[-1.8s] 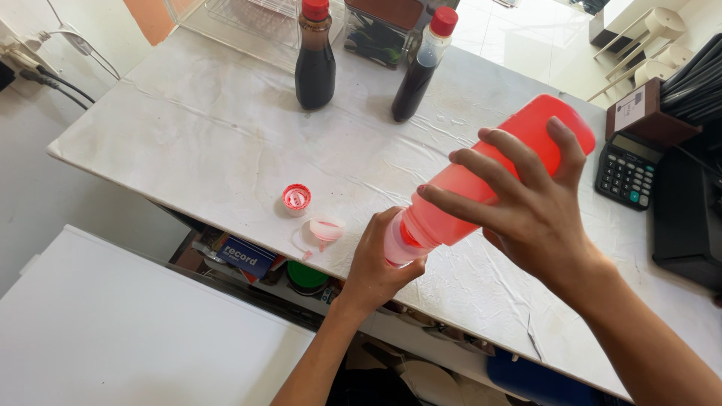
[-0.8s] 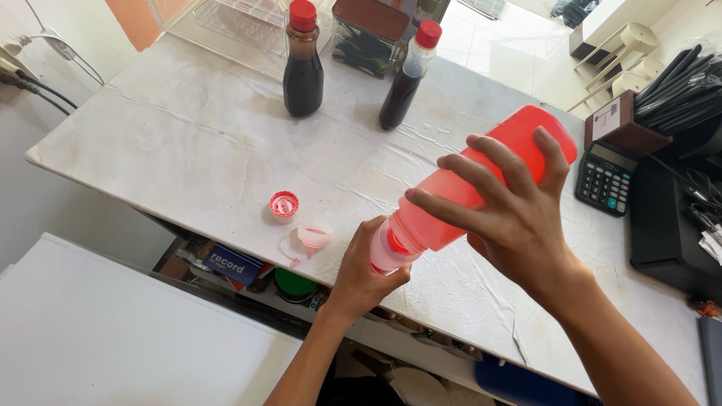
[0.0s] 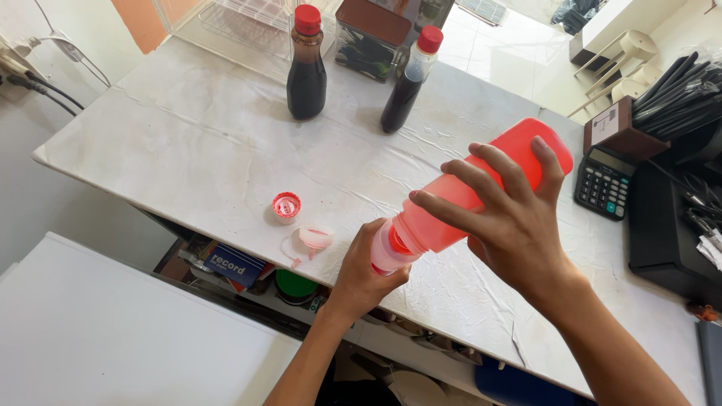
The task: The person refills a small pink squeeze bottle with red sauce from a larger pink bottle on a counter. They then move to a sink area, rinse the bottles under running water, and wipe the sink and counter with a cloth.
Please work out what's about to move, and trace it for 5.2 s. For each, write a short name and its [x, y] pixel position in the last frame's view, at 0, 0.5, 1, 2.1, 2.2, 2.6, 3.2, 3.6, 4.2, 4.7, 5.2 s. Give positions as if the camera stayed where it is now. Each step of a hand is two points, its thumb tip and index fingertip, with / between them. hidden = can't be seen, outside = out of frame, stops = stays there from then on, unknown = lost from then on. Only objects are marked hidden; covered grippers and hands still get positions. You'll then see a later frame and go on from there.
large pink squeeze bottle: [483, 187] [479, 179] [480, 177] [482, 148] [483, 147] [473, 152] [474, 150] [475, 146] [437, 184] [440, 172] [444, 155]
small translucent bottle of red sauce: [389, 251] [384, 250] [384, 244] [381, 220] [380, 221] [376, 220] [377, 219] [375, 218] [375, 220] [372, 219] [368, 211]
left hand: [408, 267]/[392, 222] [404, 266]/[386, 221] [404, 259]/[386, 212] [404, 239]/[381, 188] [404, 239]/[381, 189] [399, 239]/[377, 189] [398, 238]/[376, 188] [398, 236]/[375, 187] [395, 242]/[373, 193] [392, 242]/[365, 191] [270, 209]/[272, 150]
right hand: [459, 215]/[411, 198] [447, 205]/[405, 192] [453, 206]/[401, 193] [458, 180]/[395, 175] [461, 179]/[397, 171] [452, 176]/[393, 174] [456, 175]/[395, 172] [456, 169]/[396, 164] [422, 211]/[423, 152] [407, 201]/[429, 155] [419, 216]/[486, 182]

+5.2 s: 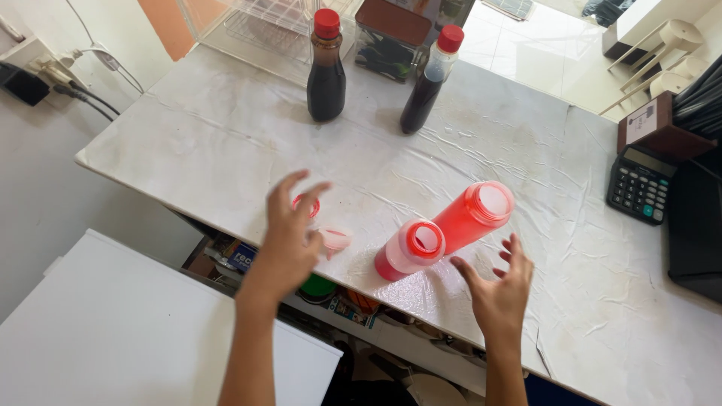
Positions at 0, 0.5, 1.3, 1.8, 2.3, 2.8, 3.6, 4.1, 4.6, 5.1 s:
small translucent bottle of red sauce: [406, 251] [406, 251] [406, 251] [418, 260] [441, 278] [444, 250] [442, 250] [434, 248] [425, 247] [416, 246]
white screw cap with red slot: [306, 208] [298, 202] [375, 214] [457, 229] [466, 233] [475, 236] hidden hidden hidden [454, 220]
left hand: [320, 235]/[331, 184] [304, 220]/[293, 169] [383, 242]/[384, 169] [445, 239]/[459, 217] [442, 247]/[453, 205] [464, 266]/[478, 232] [461, 249]/[476, 229] [484, 258]/[475, 220] [461, 241]/[443, 209] [439, 236]/[450, 216]
right hand: [451, 260]/[515, 235] [443, 276]/[463, 259] [420, 285]/[441, 256] [410, 276]/[442, 233] [405, 278]/[445, 228] [410, 271]/[435, 232] [409, 265]/[441, 224] [400, 272]/[441, 212] [404, 265]/[439, 216] [414, 261]/[436, 220]

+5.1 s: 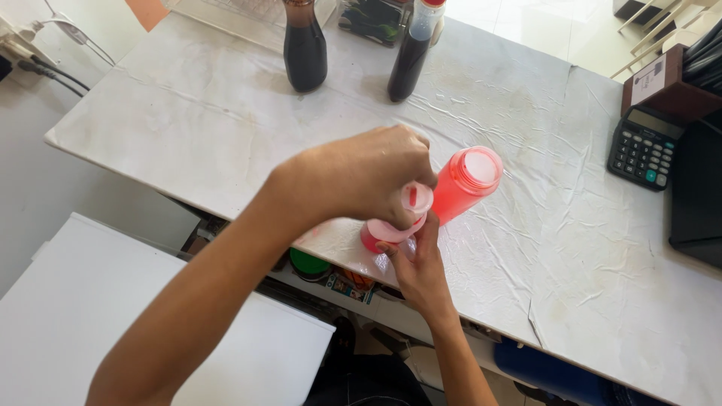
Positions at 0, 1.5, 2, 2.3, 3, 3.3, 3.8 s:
large pink squeeze bottle: [464, 185] [464, 185] [464, 185] [464, 185] [464, 185] [464, 185] [398, 194]
small translucent bottle of red sauce: [389, 228] [389, 240] [431, 249] [440, 254] [499, 273] [507, 271] [500, 256]
white screw cap with red slot: [415, 200] [405, 219] [483, 203] [489, 218] [544, 265] [552, 263] [562, 248]
pale pink nozzle lid with tether: [316, 205] [316, 205] [316, 205] [297, 187] [492, 162] [494, 171] [395, 188]
left hand: [404, 217]/[418, 197] [383, 245]/[371, 229] [304, 206]/[284, 185] [325, 198]/[290, 165] [473, 174]/[502, 157] [482, 216]/[515, 162] [422, 234]/[376, 128]
right hand: [384, 243]/[411, 203] [372, 264]/[402, 223] [429, 281]/[425, 230] [428, 285]/[443, 236] [473, 284]/[528, 266] [482, 283]/[537, 264] [461, 271]/[536, 241]

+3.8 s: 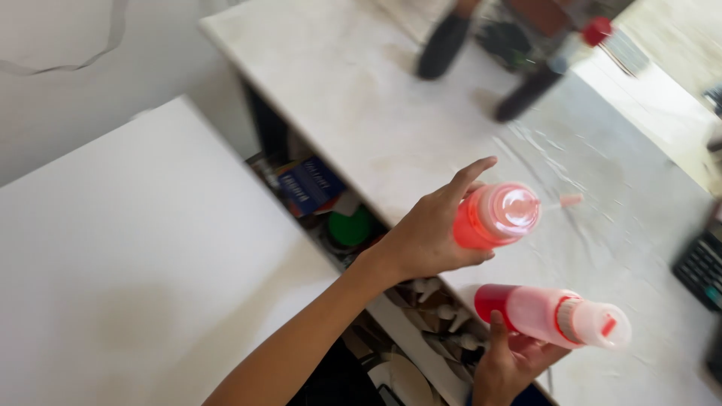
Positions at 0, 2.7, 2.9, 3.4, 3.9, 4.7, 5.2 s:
small translucent bottle of red sauce: [532, 312] outside outside outside outside [270, 376] [264, 399]
white screw cap with red slot: [598, 325] outside outside outside outside [221, 336] [199, 348]
left hand: [489, 262]/[489, 156] outside outside outside outside [245, 349]/[259, 315] [235, 354]/[227, 337]
right hand: [491, 312]/[572, 311] outside outside outside outside [273, 381]/[310, 318] outside/[285, 344]

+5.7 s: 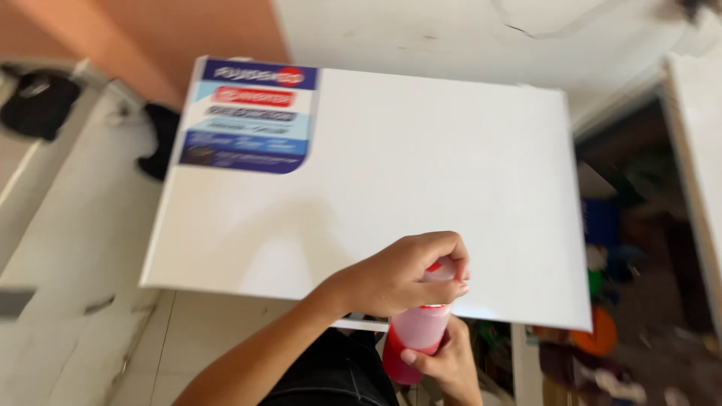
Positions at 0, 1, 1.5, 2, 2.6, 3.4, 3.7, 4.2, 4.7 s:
small translucent bottle of red sauce: [415, 333] hidden hidden outside outside outside outside outside outside
white screw cap with red slot: [438, 276] outside outside outside outside outside outside outside outside
left hand: [461, 293]/[455, 279] outside outside outside outside outside outside outside outside

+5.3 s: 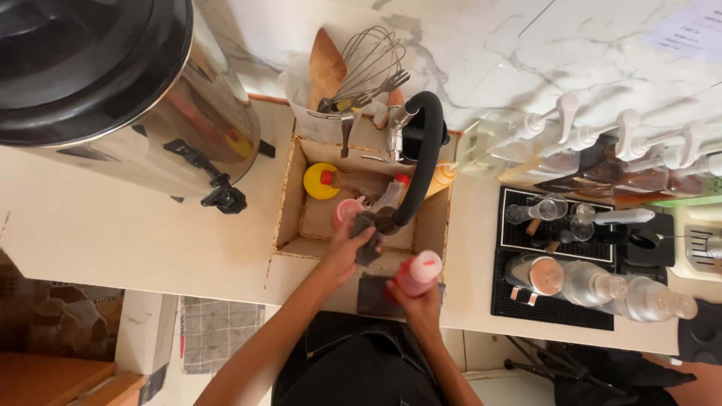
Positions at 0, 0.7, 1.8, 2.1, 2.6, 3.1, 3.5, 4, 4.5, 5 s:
small translucent bottle of red sauce: [414, 279] [437, 303] stops
white screw cap with red slot: [426, 266] [454, 316] [463, 316] stops
dark gray cloth: [365, 237] [401, 227] [366, 232] [371, 228] [380, 221] [361, 204] [363, 204] [369, 217] [376, 231] hidden
left hand: [371, 230]/[368, 221] [391, 211]/[402, 210] [358, 217]/[352, 216] [381, 210]/[385, 209] [377, 207]/[376, 213] [326, 197]/[330, 199] [349, 207]/[350, 211] [358, 206]/[361, 212] [368, 218]/[378, 218] [400, 204]/[397, 217]
right hand: [388, 286]/[406, 267] [438, 314]/[451, 286] [381, 221]/[378, 217] [382, 209]/[382, 214] [379, 211]/[374, 214] [358, 208]/[354, 197] [365, 205]/[362, 211] [379, 211]/[380, 208] [394, 220]/[389, 208] [442, 250]/[430, 236]

